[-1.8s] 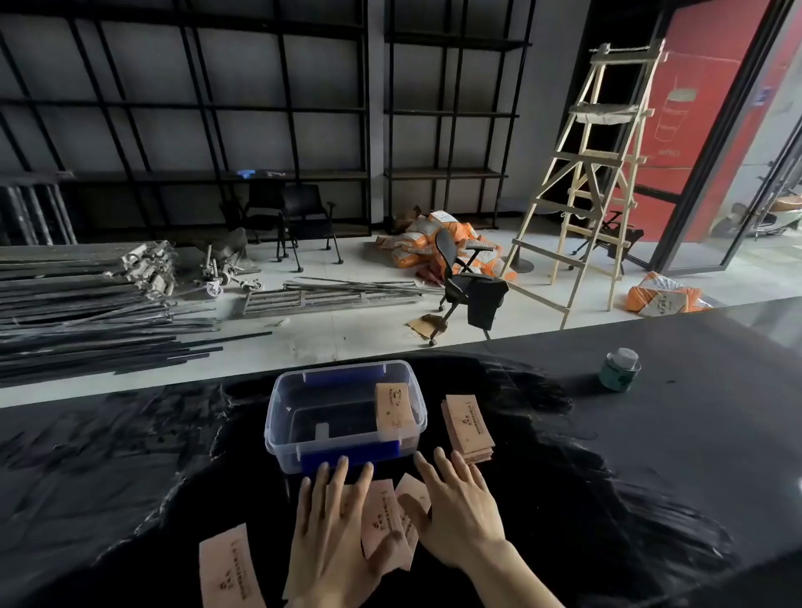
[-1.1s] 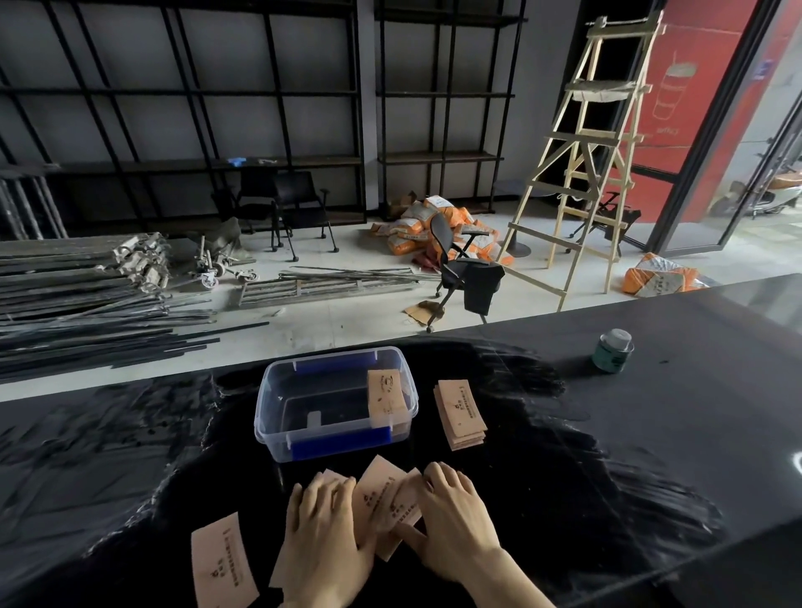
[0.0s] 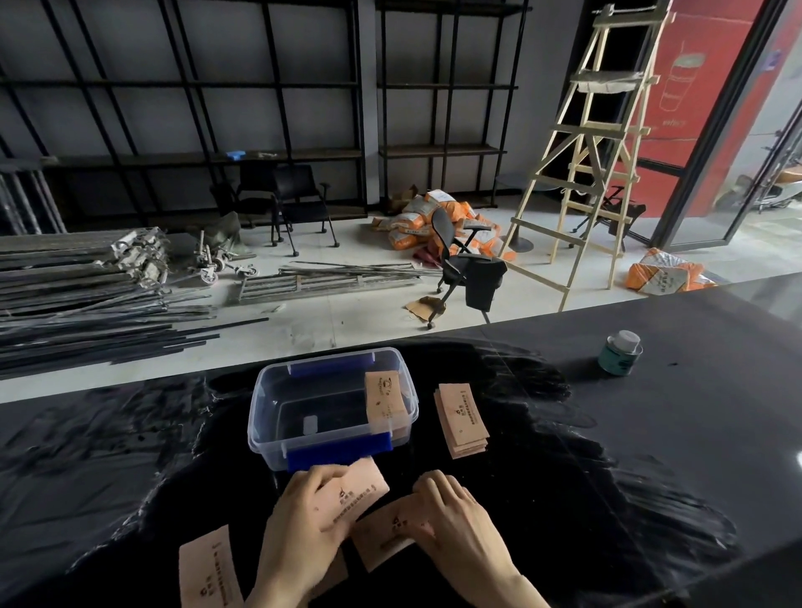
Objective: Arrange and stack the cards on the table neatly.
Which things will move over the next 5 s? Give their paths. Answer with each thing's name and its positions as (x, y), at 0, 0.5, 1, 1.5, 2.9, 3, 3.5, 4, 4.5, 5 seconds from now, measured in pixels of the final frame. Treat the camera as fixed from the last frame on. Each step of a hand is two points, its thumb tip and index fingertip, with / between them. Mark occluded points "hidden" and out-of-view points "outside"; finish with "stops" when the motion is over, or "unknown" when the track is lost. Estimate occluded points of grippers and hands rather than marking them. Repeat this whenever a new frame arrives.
gathered bunch of tan cards: (388, 529) (388, 512) (373, 515) (372, 516) (367, 513) (367, 514) (371, 501) (316, 519) (269, 539) (284, 521)
tan printed card: (328, 570) (328, 570) (304, 517) (308, 486) (291, 504) (292, 503) hidden hidden hidden hidden
left hand: (356, 519)/(350, 477) (392, 527)/(402, 492) (341, 509)/(288, 480) (324, 508)/(310, 469) (302, 527)/(291, 473) (299, 529)/(299, 478) (384, 510)/(385, 471) (254, 511)/(237, 485) (229, 556)/(186, 534) (263, 525)/(282, 480)
right hand: (399, 515)/(406, 480) (397, 524)/(405, 457) (394, 524)/(391, 478) (395, 516)/(393, 479) (393, 514)/(384, 473) (391, 516)/(384, 475) (388, 538)/(386, 466) (350, 533)/(339, 496) (299, 537)/(293, 507) (301, 539)/(294, 475)

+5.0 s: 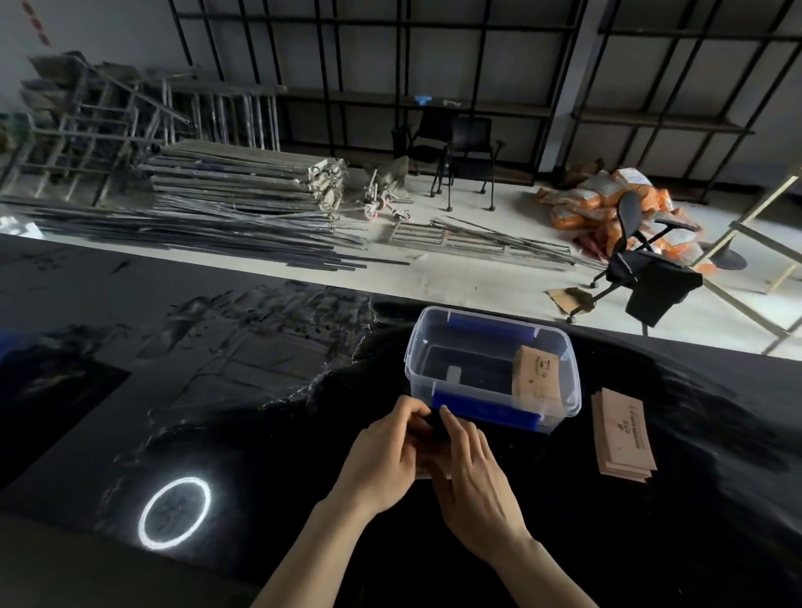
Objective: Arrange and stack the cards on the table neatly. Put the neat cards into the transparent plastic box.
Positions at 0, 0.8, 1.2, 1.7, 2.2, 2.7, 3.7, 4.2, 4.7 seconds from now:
gathered bunch of tan cards: (426, 451) (490, 435) (650, 453) (623, 419) (628, 434) (660, 457) (491, 437) (494, 443) (498, 449)
left hand: (405, 444)/(432, 414) (482, 449)/(475, 432) (648, 469)/(635, 460) (631, 424)/(597, 399) (632, 430)/(595, 405) (649, 472)/(648, 415) (465, 412)/(487, 418) unknown
right hand: (431, 472)/(440, 414) (499, 461)/(514, 442) (651, 476)/(660, 469) (638, 416)/(636, 416) (646, 428)/(635, 427) (657, 485)/(667, 437) unknown

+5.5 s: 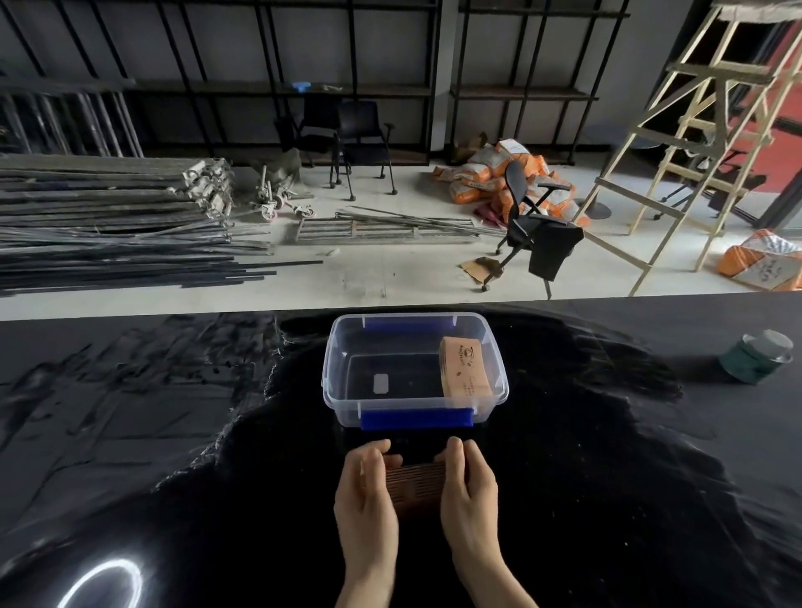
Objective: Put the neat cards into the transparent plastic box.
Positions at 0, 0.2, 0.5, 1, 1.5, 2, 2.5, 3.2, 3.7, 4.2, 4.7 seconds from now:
gathered bunch of tan cards: (415, 486) (415, 479) (413, 473) (412, 478) (425, 476) (414, 444) (387, 429) (379, 393) (416, 378) (420, 396) (429, 406)
left hand: (374, 446)/(389, 442) (364, 444)/(383, 435) (359, 447)/(379, 441) (374, 446)/(391, 444) (402, 496)/(428, 442) (417, 458)/(403, 435) (382, 426)/(386, 418) (372, 381)/(375, 380) (416, 361)/(409, 371) (422, 387)/(401, 388) (436, 391)/(417, 406)
right hand: (452, 439)/(436, 464) (455, 435)/(438, 460) (450, 431)/(436, 454) (451, 439)/(435, 463) (445, 438)/(434, 462) (420, 451)/(431, 408) (424, 418)/(429, 385) (403, 566)/(411, 480) (538, 409)/(547, 375) (519, 427)/(538, 389) (518, 427)/(538, 390)

